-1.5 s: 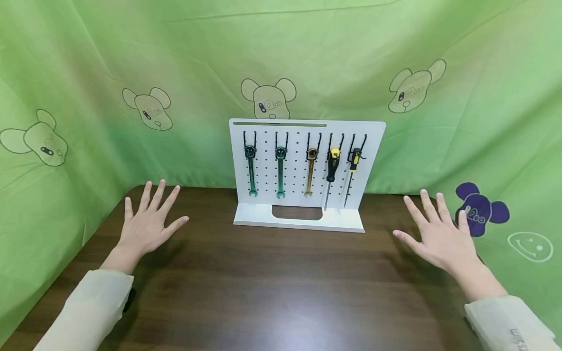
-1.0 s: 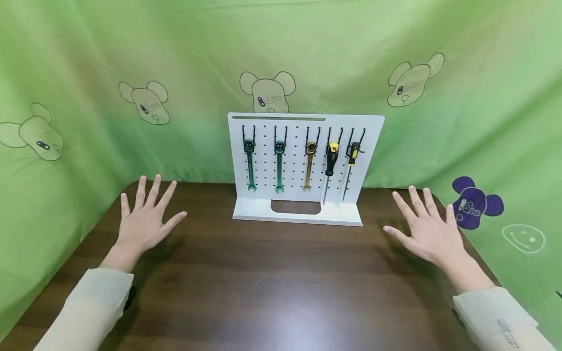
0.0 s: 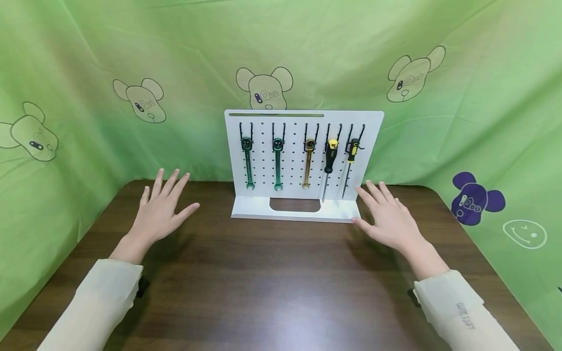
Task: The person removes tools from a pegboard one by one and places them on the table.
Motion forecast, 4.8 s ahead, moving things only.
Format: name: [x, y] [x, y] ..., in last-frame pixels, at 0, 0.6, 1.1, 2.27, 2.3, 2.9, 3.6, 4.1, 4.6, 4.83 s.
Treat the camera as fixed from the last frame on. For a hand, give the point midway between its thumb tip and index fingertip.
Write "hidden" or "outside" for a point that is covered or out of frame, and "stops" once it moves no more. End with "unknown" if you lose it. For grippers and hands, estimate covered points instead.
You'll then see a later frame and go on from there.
left hand: [209, 189] [222, 171] [232, 154] [253, 143] [253, 143] [258, 143] stops
right hand: [369, 202] [331, 203] [301, 197] [270, 188] [270, 188] [267, 187] [263, 189] [262, 194] stops

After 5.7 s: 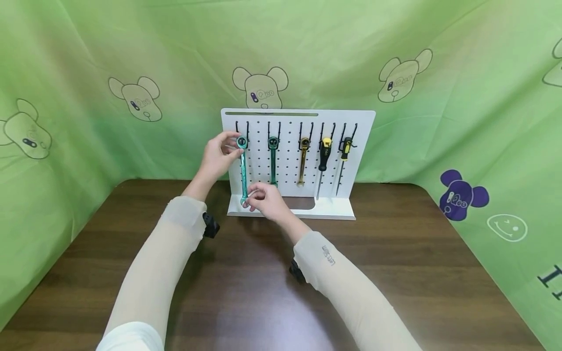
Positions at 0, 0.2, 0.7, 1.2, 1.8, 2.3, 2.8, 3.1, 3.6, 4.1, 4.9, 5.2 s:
green combination wrench: [243, 172] [243, 173] [244, 175] [243, 175] [240, 177] [234, 189] [232, 205] [233, 216] [236, 231] [237, 238] [238, 246] [238, 250]
left hand: [257, 143] [257, 143] [257, 146] [255, 145] [251, 147] [244, 156] [244, 172] [246, 182] [251, 198] [252, 207] [253, 218] [254, 221]
right hand: [261, 197] [261, 198] [263, 201] [263, 201] [259, 206] [255, 219] [252, 238] [253, 248] [253, 264] [254, 269] [254, 273] [255, 275]

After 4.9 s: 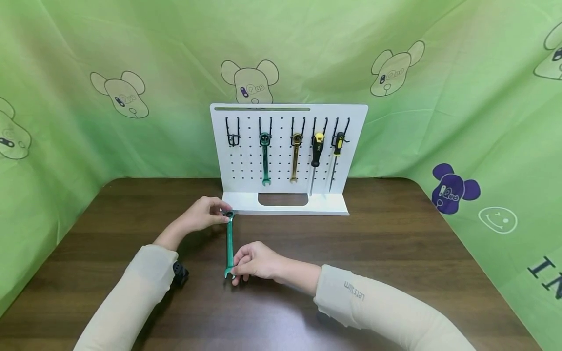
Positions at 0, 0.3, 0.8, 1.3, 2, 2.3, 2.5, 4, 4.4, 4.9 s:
left hand: [245, 216] [246, 219] [247, 222] [248, 223] [246, 203] [247, 189] [253, 178] [276, 146] stops
right hand: [247, 272] [248, 274] [249, 275] [250, 275] [261, 256] [273, 240] [283, 222] [287, 180] [284, 181] [283, 182]

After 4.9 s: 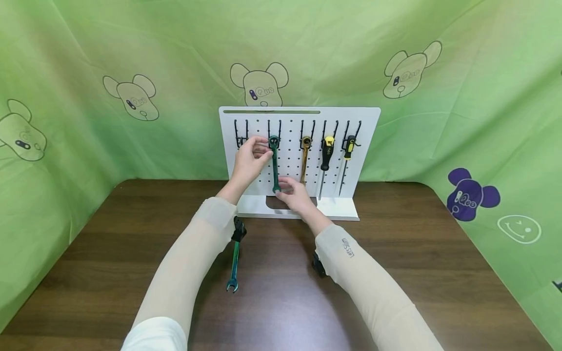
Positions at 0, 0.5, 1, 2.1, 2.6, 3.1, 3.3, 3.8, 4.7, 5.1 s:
green combination wrench: [275, 165] [275, 168] [274, 170] [274, 173] [275, 174] [275, 175] [276, 176] [274, 178] [271, 192] [268, 198]
left hand: [285, 147] [286, 147] [286, 147] [285, 149] [286, 150] [286, 150] [286, 151] [285, 152] [281, 162] [279, 165]
right hand: [291, 185] [290, 189] [289, 192] [290, 195] [290, 197] [290, 198] [291, 199] [290, 203] [286, 219] [284, 228]

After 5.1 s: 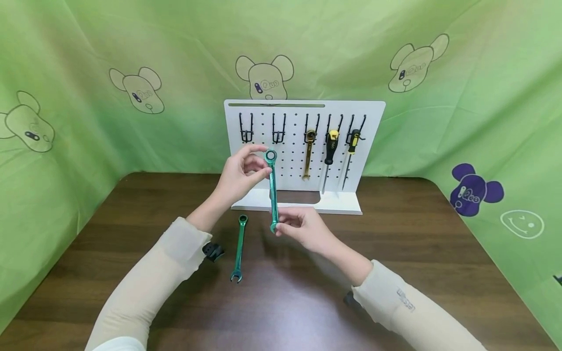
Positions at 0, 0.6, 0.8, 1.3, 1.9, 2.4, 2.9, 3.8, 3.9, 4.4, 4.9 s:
green combination wrench: [273, 192] [270, 203] [269, 208] [269, 219] [267, 230] [267, 237] [268, 243] [268, 249] stops
left hand: [284, 159] [282, 168] [282, 173] [283, 185] [282, 197] [282, 204] [284, 212] [284, 219] [284, 220] [286, 222] [286, 224]
right hand: [288, 221] [286, 231] [286, 236] [285, 247] [285, 260] [286, 268] [286, 274] [287, 277] stops

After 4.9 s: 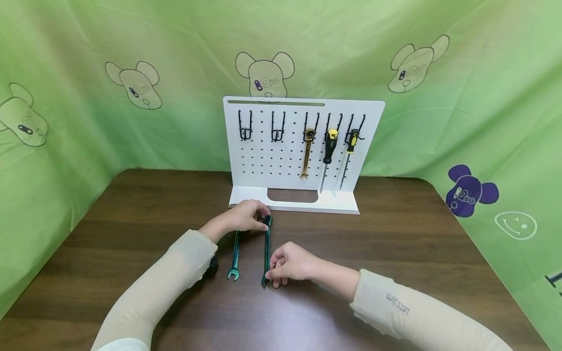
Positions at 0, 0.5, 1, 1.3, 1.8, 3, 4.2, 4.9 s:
left hand: [284, 223] [284, 222] [287, 204] [293, 185] [306, 158] [324, 136] stops
right hand: [285, 277] [289, 273] [303, 252] [314, 232] [325, 198] [321, 178] [319, 186] [318, 189]

